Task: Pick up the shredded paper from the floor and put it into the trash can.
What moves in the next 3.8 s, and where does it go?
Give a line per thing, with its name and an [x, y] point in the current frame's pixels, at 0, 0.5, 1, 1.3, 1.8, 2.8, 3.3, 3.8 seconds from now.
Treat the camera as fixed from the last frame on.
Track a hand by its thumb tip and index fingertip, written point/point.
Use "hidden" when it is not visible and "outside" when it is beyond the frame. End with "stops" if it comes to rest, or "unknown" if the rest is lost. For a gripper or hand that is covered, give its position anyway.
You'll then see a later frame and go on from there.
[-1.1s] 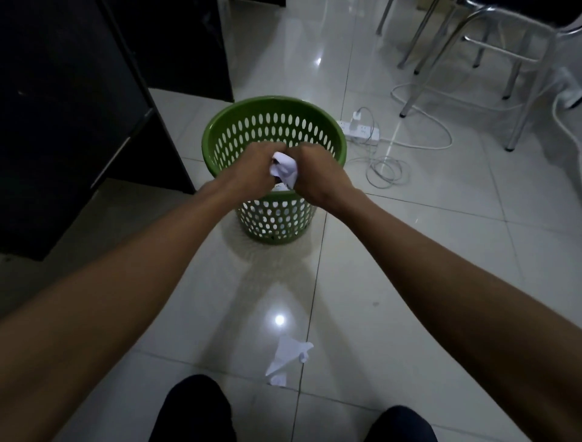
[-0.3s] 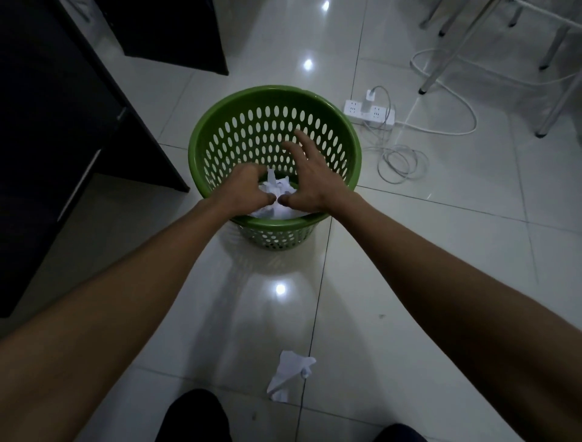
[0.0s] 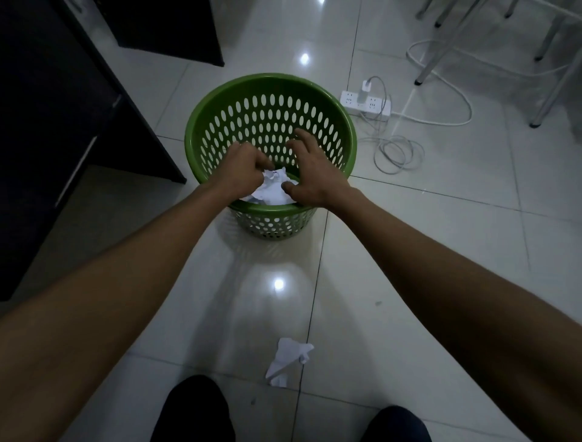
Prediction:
torn white paper scrap: [288, 358] [288, 358] [288, 358] [288, 358] [291, 363] [298, 347] [300, 282] [287, 189]
left hand: [253, 168]/[270, 163] [267, 217]/[273, 201] [275, 366]/[271, 320] [282, 396]/[278, 337] [286, 385]/[289, 347] [283, 346]/[290, 345] [289, 285]/[294, 273] [269, 190]/[280, 184]
right hand: [283, 184]/[289, 141] [297, 219]/[307, 178] [315, 349]/[319, 308] [307, 370]/[306, 330] [303, 366]/[298, 339] [310, 344]/[301, 334] [313, 282]/[310, 271] [300, 186]/[296, 183]

